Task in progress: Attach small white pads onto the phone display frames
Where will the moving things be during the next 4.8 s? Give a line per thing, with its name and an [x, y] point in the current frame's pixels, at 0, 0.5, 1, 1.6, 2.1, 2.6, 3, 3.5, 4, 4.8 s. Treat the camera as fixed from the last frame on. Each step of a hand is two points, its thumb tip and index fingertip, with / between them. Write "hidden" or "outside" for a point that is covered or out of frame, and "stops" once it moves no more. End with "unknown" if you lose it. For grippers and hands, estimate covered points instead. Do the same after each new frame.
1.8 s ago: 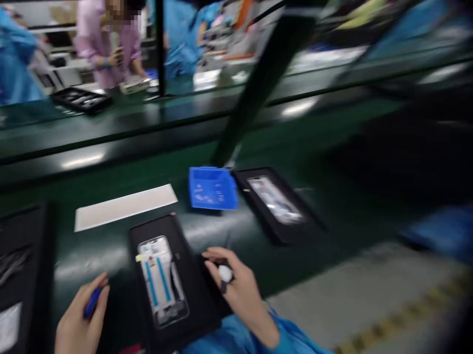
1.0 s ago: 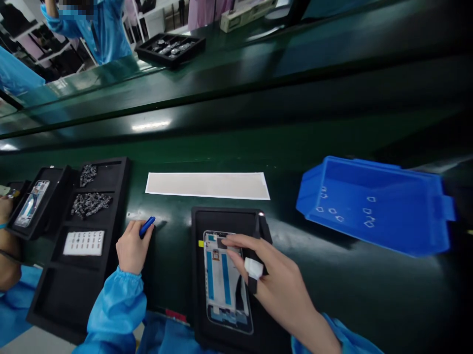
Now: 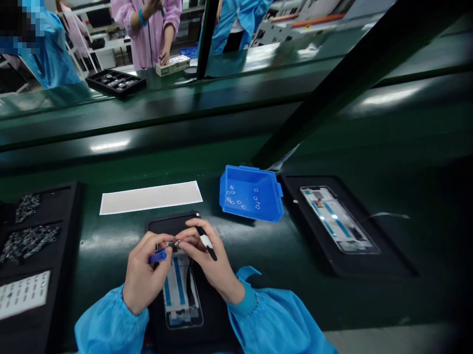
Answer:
blue pen-shaped tool with cream tip: [158, 257] [122, 247] [137, 254] [136, 238] [143, 237] [141, 235] [132, 232] [136, 231] [150, 238] [155, 238]
black tweezers with white wrap: [207, 243] [199, 238] [199, 236] [196, 243] [197, 244] [199, 247] [278, 209] [265, 202] [200, 243] [197, 245]
left hand: [167, 246]/[172, 241] [121, 239]/[138, 240] [156, 246]/[160, 245] [150, 236]/[152, 239] [151, 236]/[154, 239] [151, 235]/[153, 237] [146, 231]/[147, 231] [154, 232]/[150, 229] [165, 237]/[166, 233] [171, 238]/[171, 235]
right hand: [180, 241]/[186, 225] [179, 240]/[180, 219] [179, 239]/[179, 216] [175, 247]/[177, 222] [176, 253]/[177, 224] [177, 252]/[179, 224] [252, 204]/[261, 189] [257, 200]/[252, 188] [193, 236]/[183, 227] [197, 239]/[183, 228]

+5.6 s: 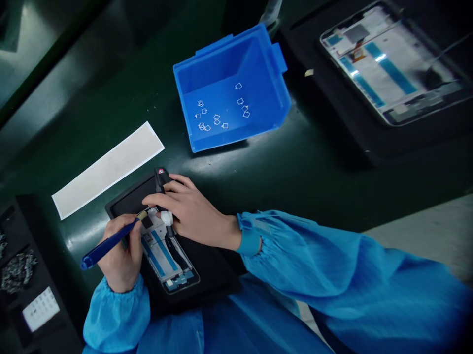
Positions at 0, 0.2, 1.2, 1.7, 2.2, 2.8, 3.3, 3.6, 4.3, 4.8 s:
blue pen-shaped tool with cream tip: [115, 239] [115, 239] hidden hidden [102, 236] [104, 238] [101, 241] [106, 238] [111, 239] [95, 229]

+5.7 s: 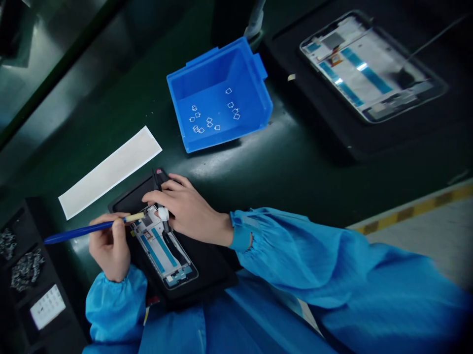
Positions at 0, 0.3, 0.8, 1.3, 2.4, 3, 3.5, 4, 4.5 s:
blue pen-shaped tool with cream tip: [94, 228] [86, 228] [108, 228] [117, 220] [135, 222] [131, 217] stops
left hand: [118, 217]/[117, 217] [116, 218]/[110, 214] [133, 219]/[127, 216] [137, 216]/[134, 213] [127, 225]/[133, 213] stops
right hand: [166, 207]/[143, 203] [165, 208]/[143, 203] [162, 208]/[143, 202] [166, 209]/[144, 204] [142, 216]/[130, 209] [150, 221]/[152, 218] [148, 222]/[152, 219] stops

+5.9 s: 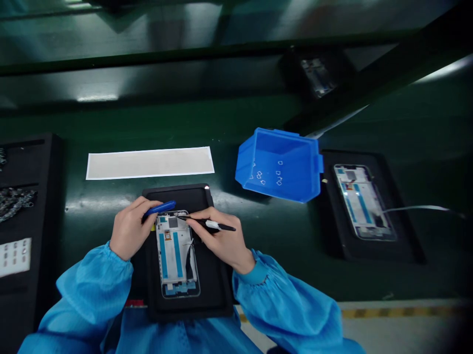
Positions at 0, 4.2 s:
blue pen-shaped tool with cream tip: [160, 207] [129, 268]
black tweezers with white wrap: [211, 224] [284, 244]
left hand: [153, 209]/[161, 204] [134, 267]/[126, 229]
right hand: [188, 220]/[189, 222] [273, 221]/[258, 198]

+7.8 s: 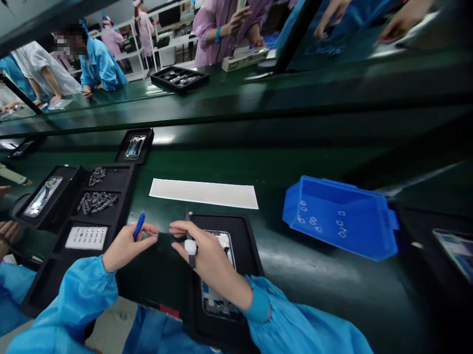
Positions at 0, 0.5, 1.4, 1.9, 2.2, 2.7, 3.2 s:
blue pen-shaped tool with cream tip: [139, 226] [148, 229] [151, 228] [151, 226] [155, 224] [135, 213] [149, 261]
black tweezers with white wrap: [191, 247] [182, 250] [190, 239] [194, 233] [198, 235] [214, 243] [233, 249]
small black component: [157, 234] [165, 242] [170, 239] [171, 238] [178, 237] [193, 243] [210, 246]
left hand: [158, 237]/[155, 235] [165, 244]/[165, 241] [171, 244]/[170, 238] [170, 239]/[169, 237] [155, 226]/[156, 224] [145, 215]/[145, 210] [170, 247]/[172, 253]
right hand: [176, 244]/[169, 229] [169, 244]/[160, 235] [173, 241]/[173, 219] [175, 238]/[178, 216] [180, 237]/[183, 216] [197, 245]/[197, 220] [214, 248]/[213, 223]

